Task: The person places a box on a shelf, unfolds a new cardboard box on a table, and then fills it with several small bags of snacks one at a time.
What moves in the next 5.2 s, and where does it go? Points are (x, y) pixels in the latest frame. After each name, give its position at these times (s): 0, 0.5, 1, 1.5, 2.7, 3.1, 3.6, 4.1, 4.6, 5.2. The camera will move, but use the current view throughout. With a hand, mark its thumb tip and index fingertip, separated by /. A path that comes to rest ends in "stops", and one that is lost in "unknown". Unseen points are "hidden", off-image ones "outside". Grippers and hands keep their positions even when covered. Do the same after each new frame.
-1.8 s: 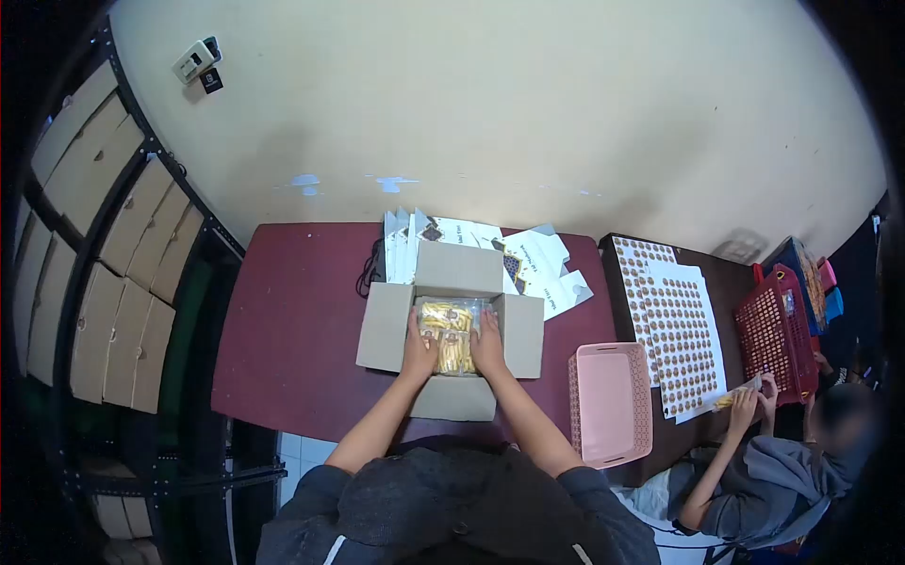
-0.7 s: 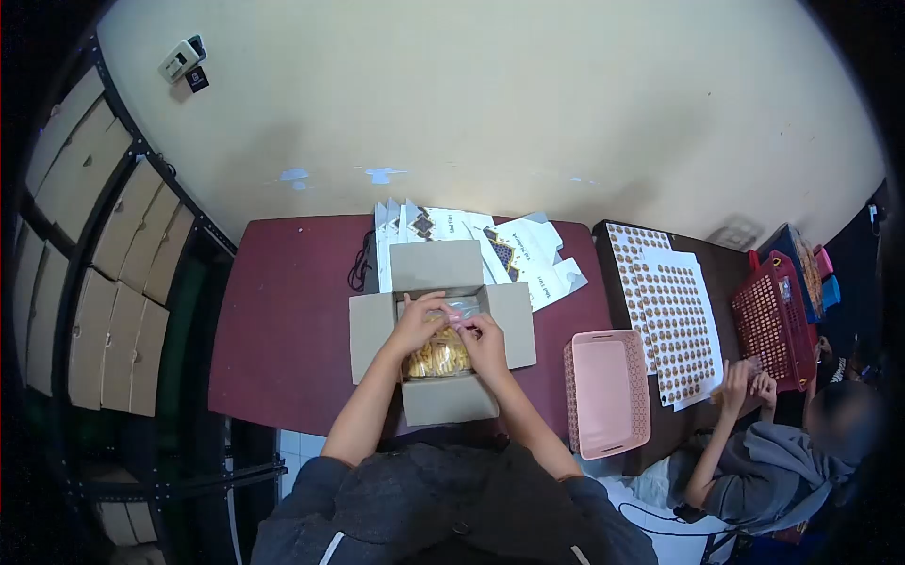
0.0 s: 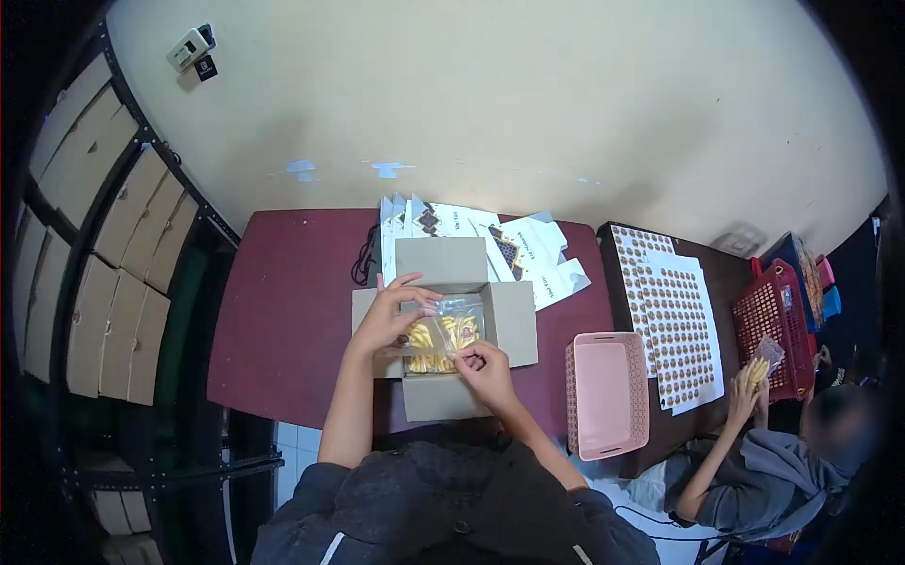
clear bag of yellow snack sticks: (434, 339) (465, 338) (465, 351) (466, 350) (449, 344) stops
clear bag of yellow snack sticks: (759, 369) (759, 369) (759, 369) (759, 369) (759, 369) (759, 369) (617, 392) (593, 298) (522, 306) (520, 351)
left hand: (432, 316)/(430, 317) (484, 345)/(481, 312) (456, 327)/(463, 327) (441, 329)/(441, 296) (444, 327)/(445, 309) (499, 341)/(508, 327) (587, 391)/(590, 391) (564, 315)/(554, 294) (483, 332)/(485, 317) (487, 356)/(484, 328)
right hand: (455, 359)/(460, 360) (483, 332)/(481, 329) (488, 335)/(497, 325) (508, 324)/(505, 310) (455, 327)/(462, 301) (596, 374)/(603, 364) (585, 408)/(603, 411) (543, 331)/(571, 320) (498, 333)/(491, 320) (506, 344)/(494, 333)

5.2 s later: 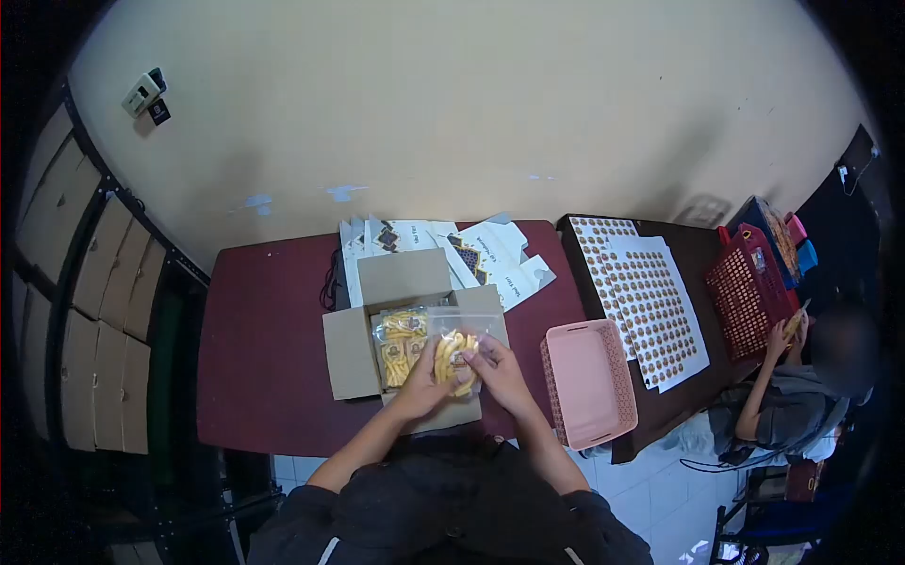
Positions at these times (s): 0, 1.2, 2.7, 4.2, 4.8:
clear bag of yellow snack sticks: (457, 356) (472, 377) (443, 390) (440, 410) (431, 358)
left hand: (455, 363)/(450, 336) (478, 391)/(468, 351) (437, 379)/(442, 371) (411, 369)/(430, 366) (431, 365)/(424, 342)
right hand: (472, 349)/(459, 340) (504, 349)/(497, 344) (461, 376)/(456, 370) (459, 366)/(447, 369) (439, 361)/(439, 345)

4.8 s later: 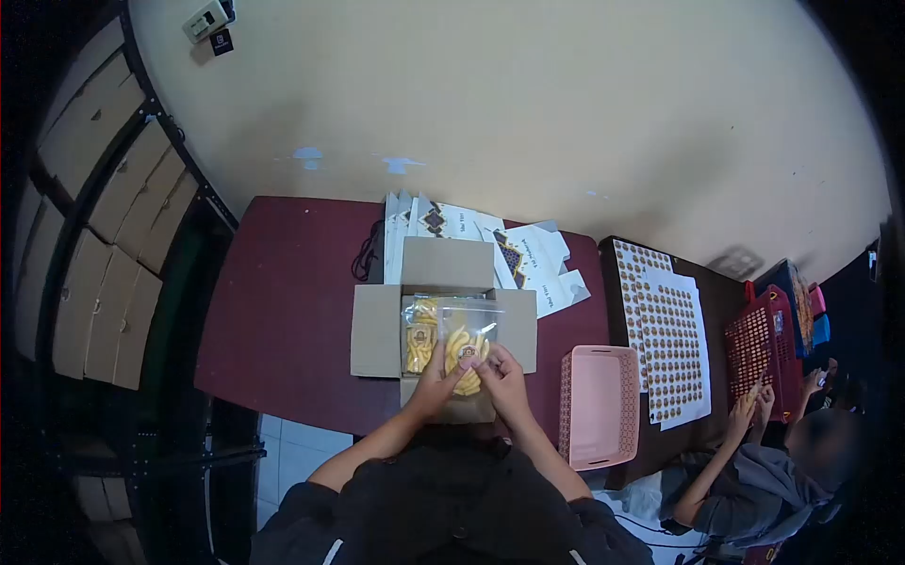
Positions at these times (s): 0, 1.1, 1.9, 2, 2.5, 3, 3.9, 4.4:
clear bag of yellow snack sticks: (467, 353) (457, 367) (467, 379) (470, 380) (473, 382) (472, 384) (460, 374) (475, 380)
left hand: (467, 360)/(462, 335) (450, 362)/(453, 349) (471, 395)/(461, 352) (473, 398)/(463, 353) (474, 403)/(465, 359) (477, 398)/(467, 357) (448, 365)/(444, 345) (474, 393)/(465, 355)
right hand: (476, 358)/(478, 341) (467, 367)/(455, 359) (476, 368)/(471, 353) (475, 372)/(474, 352) (477, 375)/(476, 354) (484, 364)/(481, 345) (474, 369)/(470, 350) (482, 373)/(477, 360)

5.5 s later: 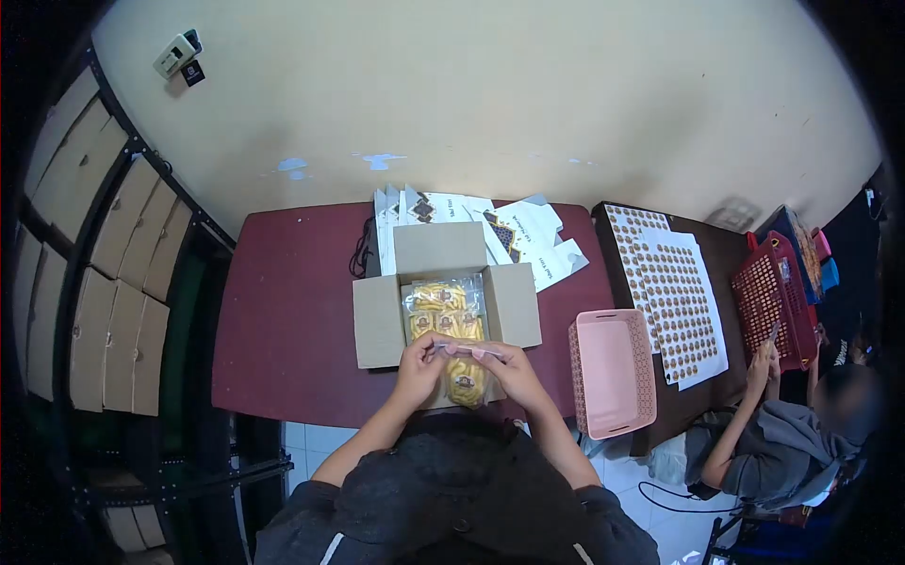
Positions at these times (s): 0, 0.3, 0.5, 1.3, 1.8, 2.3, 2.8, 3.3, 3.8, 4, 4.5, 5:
clear bag of yellow snack sticks: (465, 379) (462, 389) (485, 348) (475, 358) (471, 374) (478, 378) (500, 354) (497, 331) (525, 329) (535, 323) (524, 321) (516, 324)
left hand: (455, 349)/(453, 347) (443, 338)/(454, 343) (441, 336)/(446, 330) (474, 368)/(470, 349) (458, 371)/(471, 358) (449, 376)/(467, 336) (473, 383)/(484, 347) (431, 331)/(437, 319) (437, 297)/(441, 299) (444, 314)/(429, 300) (447, 329)/(430, 300) (452, 338)/(441, 303)
right hand: (476, 354)/(465, 349) (486, 353)/(467, 349) (506, 338)/(491, 328) (481, 339)/(496, 312) (488, 359)/(482, 368) (500, 365)/(504, 378) (546, 317)/(533, 306) (541, 327)/(537, 324) (565, 336)/(563, 331) (568, 340)/(565, 334) (560, 333)/(559, 329) (553, 334)/(551, 328)

